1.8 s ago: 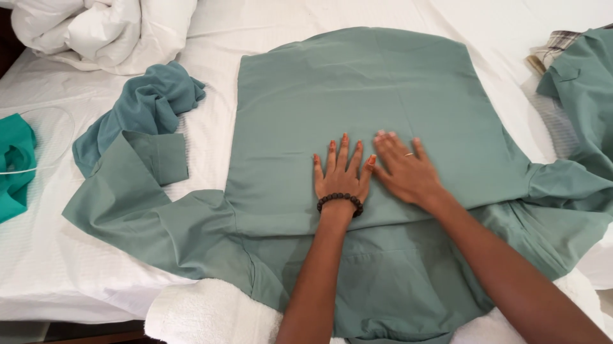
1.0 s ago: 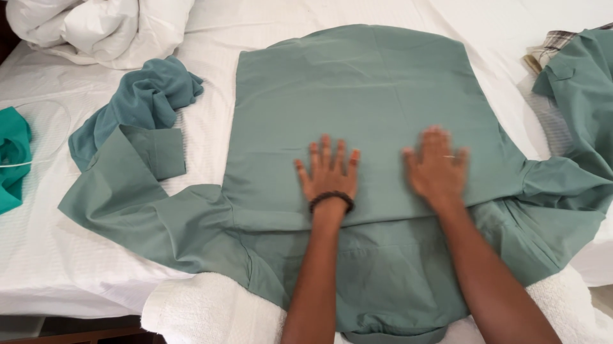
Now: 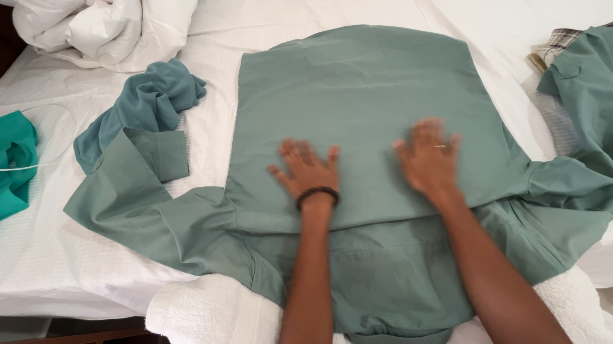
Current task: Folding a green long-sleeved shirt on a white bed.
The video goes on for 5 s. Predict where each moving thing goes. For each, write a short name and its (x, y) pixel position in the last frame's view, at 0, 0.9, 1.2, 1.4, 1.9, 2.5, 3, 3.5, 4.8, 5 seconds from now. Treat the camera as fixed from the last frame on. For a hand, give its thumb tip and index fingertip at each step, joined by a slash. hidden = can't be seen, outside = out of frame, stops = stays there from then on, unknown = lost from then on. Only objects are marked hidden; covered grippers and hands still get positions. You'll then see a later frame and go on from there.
green long-sleeved shirt: (366, 170) (366, 170) (366, 170) (362, 170) (369, 171) (370, 189) (364, 187) stops
left hand: (333, 149)/(300, 140) (373, 160)/(360, 137) (283, 146)/(267, 132) (247, 150)/(228, 149) (250, 176)/(231, 156) (247, 194)/(216, 183) (375, 182)/(346, 161) (364, 176)/(347, 159) (368, 174)/(352, 147) (368, 173)/(352, 146)
right hand: (398, 145)/(419, 123) (370, 164)/(377, 135) (451, 125)/(482, 106) (485, 127)/(500, 110) (525, 134)/(516, 109) (520, 158)/(525, 160) (361, 190)/(361, 162) (369, 193)/(367, 161) (379, 147)/(389, 118) (451, 119)/(472, 100)

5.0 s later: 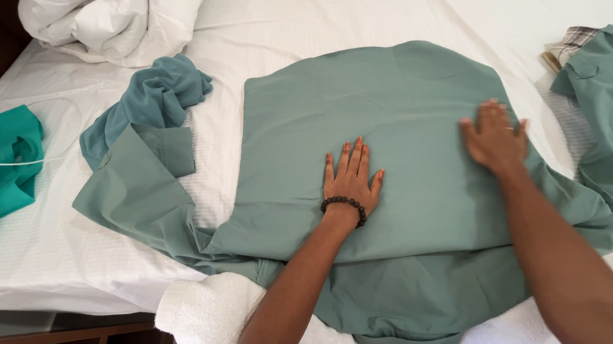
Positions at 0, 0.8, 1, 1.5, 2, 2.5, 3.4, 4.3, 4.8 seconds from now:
left hand: (380, 173)/(363, 146) (381, 172)/(364, 145) (381, 172)/(364, 145) (413, 171)/(391, 145) (318, 159)/(289, 151) (368, 133)/(347, 115) (316, 123)/(295, 112) (405, 164)/(379, 139) (280, 178)/(244, 179)
right hand: (464, 121)/(485, 102) (486, 129)/(512, 114) (461, 124)/(495, 105) (398, 161)/(401, 135) (398, 160)/(402, 136) (376, 153)/(374, 129) (360, 177)/(371, 138) (400, 152)/(405, 126) (403, 150)/(407, 127)

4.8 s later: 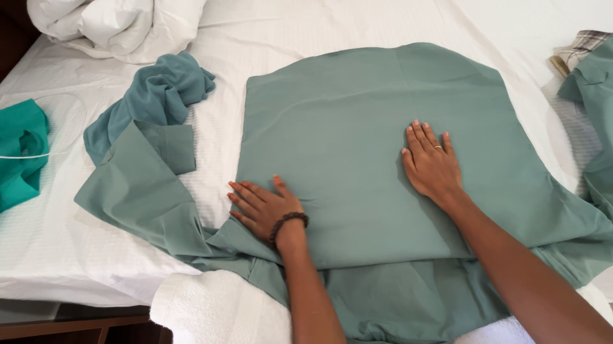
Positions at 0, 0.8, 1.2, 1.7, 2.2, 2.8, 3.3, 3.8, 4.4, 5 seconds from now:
left hand: (282, 178)/(247, 178) (277, 171)/(241, 174) (425, 151)/(391, 132) (277, 126)/(248, 121) (389, 152)/(365, 125) (372, 143)/(359, 123) stops
right hand: (406, 151)/(410, 128) (406, 152)/(411, 129) (405, 153)/(410, 127) (409, 151)/(412, 128) (407, 151)/(413, 128) (403, 123)/(413, 99) (396, 163)/(409, 128) (518, 134)/(554, 120) (394, 123)/(389, 101) (429, 110)/(455, 89)

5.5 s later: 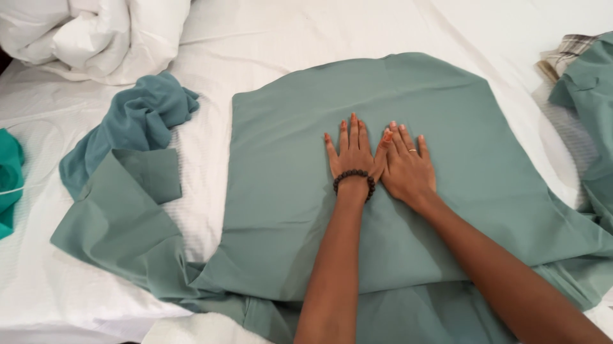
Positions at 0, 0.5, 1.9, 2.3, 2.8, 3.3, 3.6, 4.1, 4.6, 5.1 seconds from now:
left hand: (388, 139)/(358, 120) (290, 121)/(265, 114) (340, 162)/(331, 140) (340, 162)/(332, 139) (342, 162)/(333, 139) (341, 162)/(332, 140) (347, 161)/(332, 142) (353, 130)/(341, 112) (356, 131)/(344, 111) (360, 133)/(347, 114)
right hand: (382, 154)/(389, 129) (382, 155)/(388, 131) (496, 141)/(536, 134) (395, 188)/(417, 160) (361, 196)/(371, 163) (437, 112)/(457, 88) (422, 122)/(443, 97) (402, 99)/(418, 77) (456, 70)/(460, 70) (477, 91)/(495, 61)

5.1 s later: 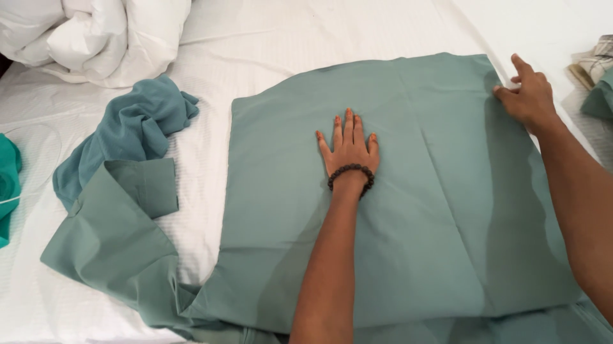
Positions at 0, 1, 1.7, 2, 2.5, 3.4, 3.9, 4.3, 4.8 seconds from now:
green long-sleeved shirt: (376, 218) (381, 211) (383, 240) (377, 236) stops
left hand: (368, 136)/(354, 116) (250, 234)/(230, 197) (242, 297)/(251, 243) (284, 282)/(288, 220) (368, 187)/(345, 160) (371, 185)/(349, 162) (368, 184)/(353, 158) (369, 185)/(353, 158) (362, 182)/(344, 157)
right hand: (493, 91)/(513, 59) (551, 185)/(529, 170) (584, 231)/(572, 218) (456, 240)/(456, 193) (364, 209)/(365, 173) (395, 174)/(414, 141) (466, 120)/(496, 99) (404, 150)/(421, 116) (424, 115)/(446, 87)

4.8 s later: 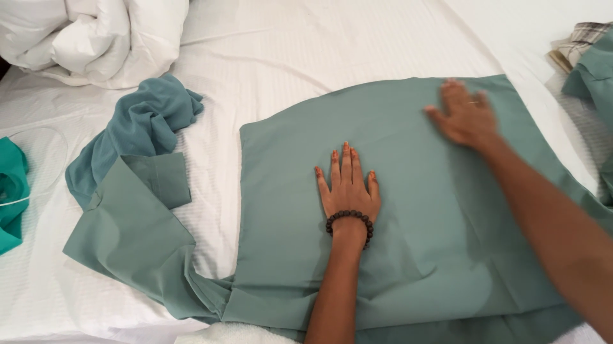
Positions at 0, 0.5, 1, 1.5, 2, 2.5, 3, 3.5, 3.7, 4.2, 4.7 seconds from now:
left hand: (370, 174)/(350, 150) (369, 176)/(350, 151) (373, 127)/(358, 108) (266, 133)/(243, 119) (399, 162)/(375, 136) (267, 162)/(237, 158) (367, 173)/(354, 151) stops
right hand: (427, 108)/(447, 81) (398, 140)/(413, 113) (382, 153)/(389, 130) (382, 155)/(389, 131) (378, 162)/(386, 132) (383, 154)/(388, 132) (369, 173)/(367, 150) (498, 160)/(520, 126) (459, 156)/(483, 122) (384, 136)/(387, 107) (446, 101)/(475, 76)

